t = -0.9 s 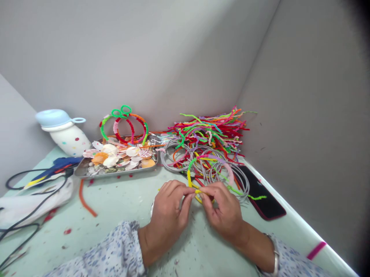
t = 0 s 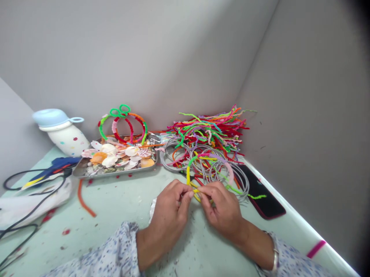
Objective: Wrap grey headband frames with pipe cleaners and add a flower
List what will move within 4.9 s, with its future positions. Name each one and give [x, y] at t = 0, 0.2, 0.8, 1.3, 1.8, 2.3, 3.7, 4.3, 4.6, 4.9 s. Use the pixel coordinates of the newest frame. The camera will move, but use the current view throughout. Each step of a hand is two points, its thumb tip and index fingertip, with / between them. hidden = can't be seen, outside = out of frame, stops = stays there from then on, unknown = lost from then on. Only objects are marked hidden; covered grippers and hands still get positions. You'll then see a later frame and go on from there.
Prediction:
yellow pipe cleaner: [194, 190] [193, 194] [191, 208] [197, 206] [196, 205] [188, 191] [185, 186] [190, 182] [191, 184] [194, 188]
left hand: [192, 191]/[194, 198] [192, 190]/[193, 201] [195, 196]/[189, 205] [194, 196]/[198, 200] [192, 192]/[197, 193] [194, 193]/[195, 198] [194, 198]/[189, 202] [193, 194]/[198, 192] stops

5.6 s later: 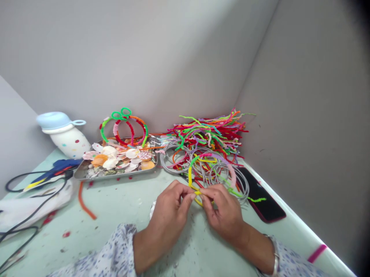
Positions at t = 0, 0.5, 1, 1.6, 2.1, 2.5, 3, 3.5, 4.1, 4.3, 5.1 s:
yellow pipe cleaner: [195, 192] [196, 208] [201, 207] [196, 194] [192, 185] [191, 187] [191, 186] [187, 184] stops
right hand: [205, 197]/[200, 192] [203, 198]/[198, 194] [205, 193]/[201, 192] [204, 195]/[200, 194] [204, 196]/[200, 193] [204, 197]/[199, 194] [204, 195]/[199, 191] [200, 196]/[195, 193] [200, 196]/[195, 193] [199, 196]/[194, 193] [198, 197]/[193, 190]

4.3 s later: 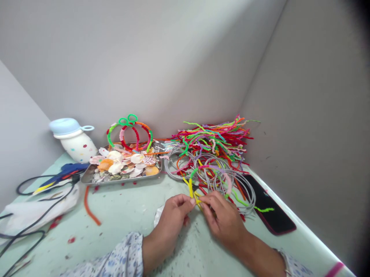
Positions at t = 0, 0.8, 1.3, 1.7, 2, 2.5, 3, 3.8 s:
multicolour wrapped headband: [210, 183] [210, 183] [210, 185] [215, 193] [201, 196] [184, 240] [207, 238] [182, 241]
yellow pipe cleaner: [193, 192] [193, 192] [191, 191] [202, 183] [202, 179] [199, 213] [213, 211] [195, 200]
left hand: [197, 199]/[192, 209] [196, 199]/[194, 207] [196, 201]/[195, 210] [201, 206]/[203, 195] [181, 192]/[183, 185] [216, 221]/[221, 218] [198, 200]/[199, 201] [198, 199]/[200, 195]
right hand: [204, 205]/[199, 201] [204, 206]/[198, 198] [203, 207]/[198, 205] [217, 197]/[213, 194] [221, 196]/[219, 191] [212, 215]/[206, 215] [214, 197]/[211, 199] [207, 211]/[206, 199]

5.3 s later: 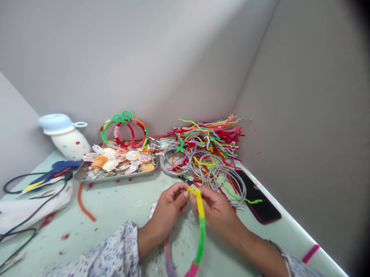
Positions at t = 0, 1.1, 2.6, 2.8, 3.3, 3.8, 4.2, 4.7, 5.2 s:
multicolour wrapped headband: [186, 236] [175, 227] [192, 239] [190, 239] [176, 239] [194, 241] [172, 239] [156, 216] [163, 211]
yellow pipe cleaner: [197, 196] [190, 193] [197, 207] [195, 208] [188, 205] [195, 211] [184, 206] [185, 192] [188, 184]
scissors with yellow and red handles: [195, 185] [195, 185] [195, 185] [195, 185] [195, 185] [195, 185] [195, 185] [195, 185] [199, 192]
left hand: [191, 192]/[192, 191] [199, 200]/[198, 205] [192, 197]/[195, 198] [192, 197]/[196, 199] [193, 198]/[193, 200] [193, 198]/[190, 204] [191, 194]/[186, 204] [186, 186]/[185, 200] [185, 184]/[182, 187]
right hand: [193, 197]/[192, 205] [198, 203]/[192, 198] [196, 201]/[197, 208] [197, 204]/[199, 211] [198, 204]/[201, 211] [196, 205]/[198, 211] [193, 204]/[194, 211] [197, 192]/[192, 191] [203, 194]/[195, 186]

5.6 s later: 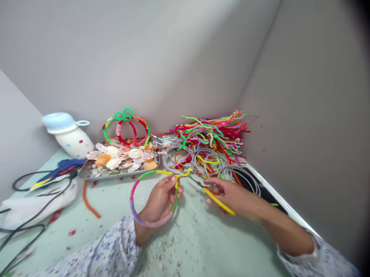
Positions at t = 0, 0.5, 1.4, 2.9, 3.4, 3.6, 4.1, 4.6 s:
multicolour wrapped headband: [154, 199] [153, 194] [157, 201] [166, 211] [169, 206] [165, 204] [183, 235] [200, 246]
yellow pipe cleaner: [178, 175] [177, 174] [182, 181] [187, 183] [183, 181] [178, 179] [192, 194] [205, 206]
scissors with yellow and red handles: [211, 193] [210, 193] [205, 201] [204, 204] [207, 203] [213, 197] [214, 209] [214, 209]
left hand: [180, 177]/[177, 180] [179, 179]/[177, 182] [183, 187]/[181, 187] [192, 196]/[189, 193] [190, 192]/[186, 193] [186, 185]/[182, 185] [195, 194]/[194, 194] [198, 198]/[196, 198]
right hand: [208, 198]/[203, 184] [210, 199]/[202, 185] [206, 205]/[198, 192] [203, 204]/[202, 200] [206, 204]/[205, 198] [215, 201]/[212, 193] [204, 188]/[205, 198] [198, 194]/[198, 203]

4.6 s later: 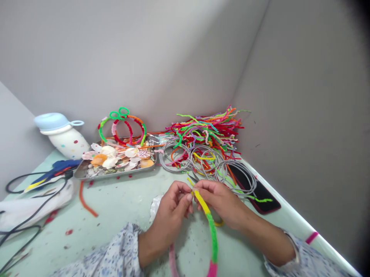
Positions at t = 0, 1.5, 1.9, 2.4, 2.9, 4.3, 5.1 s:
multicolour wrapped headband: [195, 237] [162, 211] [180, 210] [197, 183] [189, 178] [185, 165] [185, 167]
yellow pipe cleaner: [200, 200] [185, 183] [196, 183] [217, 179] [198, 199] [191, 184] [191, 186]
left hand: [192, 193]/[191, 193] [192, 191]/[195, 196] [189, 185]/[195, 189] [176, 175]/[182, 172] [166, 163]/[175, 165] [189, 188]/[184, 184] [192, 191]/[187, 188]
right hand: [193, 188]/[193, 197] [197, 186]/[193, 192] [198, 180]/[197, 185] [217, 166]/[216, 166] [207, 170]/[204, 174] [197, 176]/[197, 176] [201, 174]/[199, 172]

